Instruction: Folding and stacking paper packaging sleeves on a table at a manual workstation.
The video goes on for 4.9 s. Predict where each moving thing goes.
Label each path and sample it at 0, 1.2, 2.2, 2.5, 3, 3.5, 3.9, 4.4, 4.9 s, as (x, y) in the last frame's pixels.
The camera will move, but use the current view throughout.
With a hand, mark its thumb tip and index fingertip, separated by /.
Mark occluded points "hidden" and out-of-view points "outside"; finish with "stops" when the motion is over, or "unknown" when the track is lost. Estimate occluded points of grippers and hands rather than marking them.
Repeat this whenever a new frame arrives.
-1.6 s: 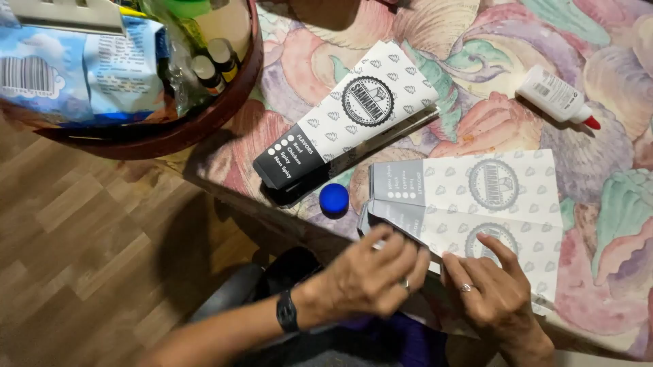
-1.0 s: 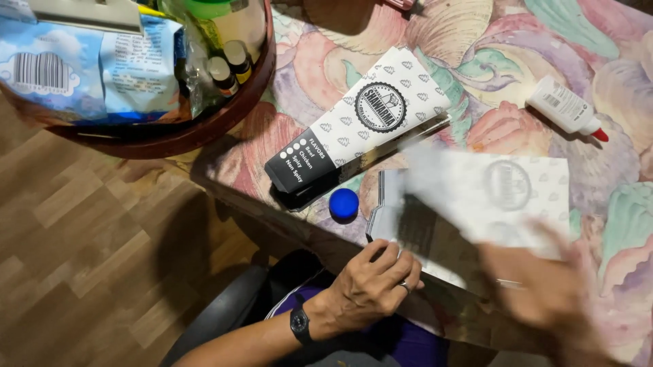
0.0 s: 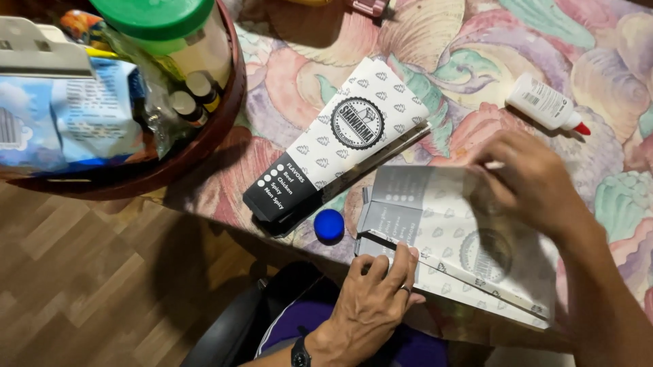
blue bottle cap: (329, 225) (329, 225) (329, 225) (329, 225) (329, 225) (329, 225) (329, 225) (330, 226) (415, 226)
printed shawarma paper sleeve: (457, 230) (480, 248) (483, 253) (480, 252) (477, 251) (469, 249) (466, 241) (488, 251) (434, 245)
left hand: (426, 294)/(411, 256) (411, 245)/(405, 248) (411, 243)/(410, 255) (419, 252)/(407, 265) (430, 261)/(410, 274) (426, 263)/(434, 255) (416, 270)/(449, 256) (429, 279)/(437, 264) (417, 277)/(420, 259)
right hand: (473, 174)/(477, 171) (484, 292)/(479, 280) (522, 300)/(521, 294) (521, 302)/(520, 292) (530, 308)/(516, 295) (522, 330)/(486, 281) (510, 298)/(488, 263) (329, 245)/(320, 224) (428, 256)/(405, 233)

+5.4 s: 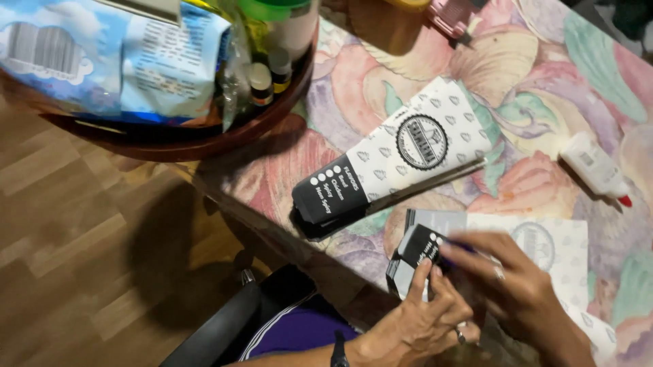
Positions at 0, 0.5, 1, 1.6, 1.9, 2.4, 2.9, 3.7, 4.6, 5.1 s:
blue bottle cap: (458, 248) (462, 237) (565, 286) (573, 284) (570, 344) (610, 356) (634, 360) (634, 360) (532, 267) (612, 304)
printed shawarma paper sleeve: (488, 283) (501, 290) (496, 288) (499, 289) (500, 284) (504, 289) (505, 290) (513, 291) (500, 283) (498, 283)
left hand: (448, 313)/(464, 310) (442, 320)/(464, 313) (443, 305)/(489, 301) (441, 304)/(493, 301) (439, 302)/(494, 300) (451, 315)/(497, 303) (459, 294)/(486, 292) (472, 309)/(511, 312) (455, 320)/(507, 320) (463, 321)/(511, 321)
right hand: (462, 272)/(443, 244) (459, 263)/(449, 240) (555, 303)/(553, 278) (565, 297)/(561, 279) (578, 363)/(578, 338) (590, 358)/(606, 344) outside/(567, 365) outside/(564, 365) (514, 281)/(513, 264) (580, 323)/(588, 312)

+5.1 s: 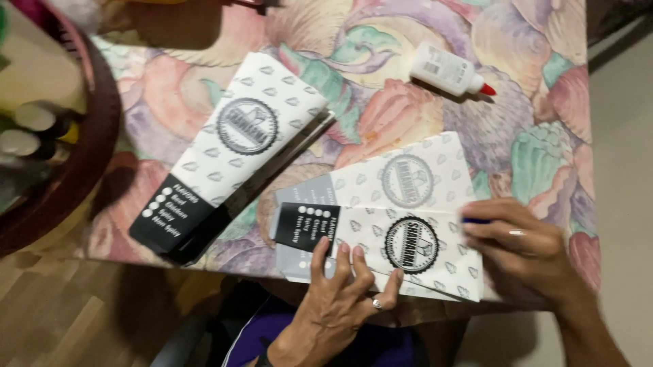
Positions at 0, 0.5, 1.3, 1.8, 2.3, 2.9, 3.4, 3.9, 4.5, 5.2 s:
blue bottle cap: (474, 220) hidden hidden hidden (520, 225) (522, 223) (528, 220) (523, 229) stops
printed shawarma paper sleeve: (382, 240) (358, 248) (363, 251) (381, 237) (382, 237) (244, 142) (250, 139) (241, 152) (237, 155) (237, 155)
printed shawarma paper sleeve: (383, 189) (383, 189) (383, 189) (383, 189) (383, 189) (383, 189) (383, 189) (383, 189) (394, 209) (386, 215)
left hand: (362, 289)/(398, 273) (366, 287)/(388, 280) (378, 291)/(398, 275) (378, 288)/(403, 262) (366, 241)/(414, 247) (260, 178)/(217, 152) (252, 187)/(225, 139) (255, 208)/(240, 152) (296, 273)/(295, 233) (309, 276)/(291, 244)
right hand: (465, 247)/(467, 233) (363, 245)/(352, 233) (289, 221)/(278, 212) (480, 229)/(481, 216) (511, 220)/(519, 213) (511, 221)/(519, 211) (518, 215)/(523, 208) (447, 296)/(456, 275) (464, 284)/(484, 259) (396, 288)/(399, 282)

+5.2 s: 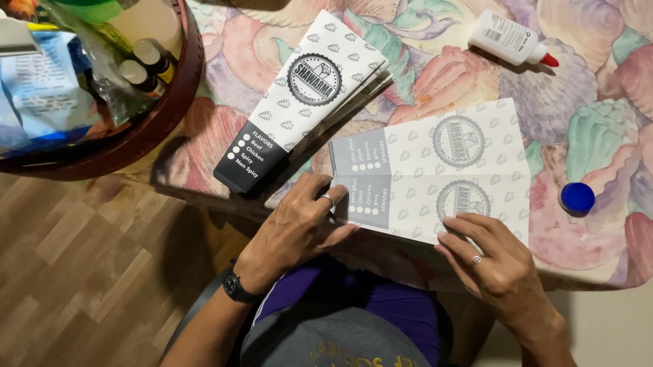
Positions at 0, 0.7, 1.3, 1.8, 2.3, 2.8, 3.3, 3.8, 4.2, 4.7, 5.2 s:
left hand: (355, 226)/(341, 193) (359, 226)/(342, 194) (358, 228)/(341, 195) (360, 226)/(340, 197) (361, 219)/(339, 197) (361, 227)/(345, 194) (351, 213)/(351, 214) (356, 217)/(346, 214) (357, 208)/(344, 212) (358, 205)/(342, 208) (355, 203)/(340, 209)
right hand: (438, 244)/(443, 236) (442, 241)/(446, 237) (444, 235)/(446, 235) (443, 236)/(446, 236) (434, 240)/(441, 237) (441, 229)/(444, 230) (407, 236)/(413, 229) (408, 230)/(407, 227) (405, 225)/(410, 225) (403, 221)/(408, 223) (404, 219)/(410, 221)

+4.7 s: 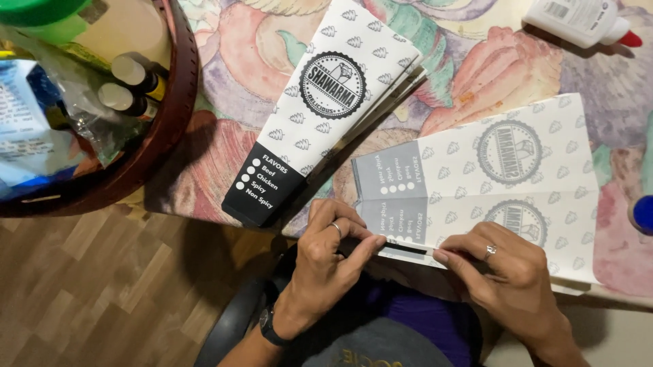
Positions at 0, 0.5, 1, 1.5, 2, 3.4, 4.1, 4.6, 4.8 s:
left hand: (384, 235)/(366, 239) (381, 231)/(363, 239) (381, 232)/(364, 239) (366, 244)/(385, 241) (393, 278)/(412, 247) (384, 254)/(450, 256) (404, 271)/(455, 255) (399, 265)/(456, 255) (403, 264)/(455, 255)
right hand: (437, 250)/(443, 253) (438, 246)/(446, 249) (438, 246)/(450, 252) (440, 247)/(450, 252) (462, 259)/(471, 259) (502, 266)/(512, 267) (525, 268)/(538, 272) (528, 262)/(555, 272) (527, 265)/(555, 270)

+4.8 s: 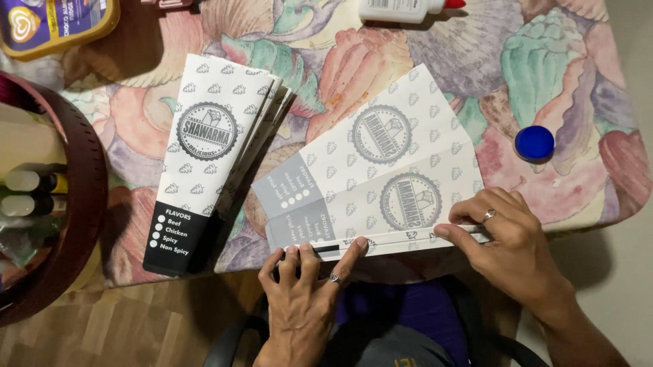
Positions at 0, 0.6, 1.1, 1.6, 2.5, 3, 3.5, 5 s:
blue bottle cap: (535, 143) (533, 141) (422, 237) (401, 246) (384, 253) (336, 255) (322, 251) (225, 238)
printed shawarma paper sleeve: (370, 181) (369, 180) (370, 180) (365, 183) (365, 187) (357, 191) (361, 194) (369, 178)
left hand: (324, 263)/(359, 241) (321, 270)/(359, 241) (325, 273)/(355, 243) (322, 270)/(354, 242) (333, 279)/(344, 249) (344, 283)/(316, 247) (345, 262)/(328, 241) (271, 256)/(268, 248)
right hand: (436, 227)/(458, 225) (514, 160)/(536, 154) (422, 256)/(407, 232) (401, 260)/(391, 236) (385, 269)/(371, 245) (340, 271)/(325, 235) (377, 253)/(375, 244) (379, 244)/(382, 235)

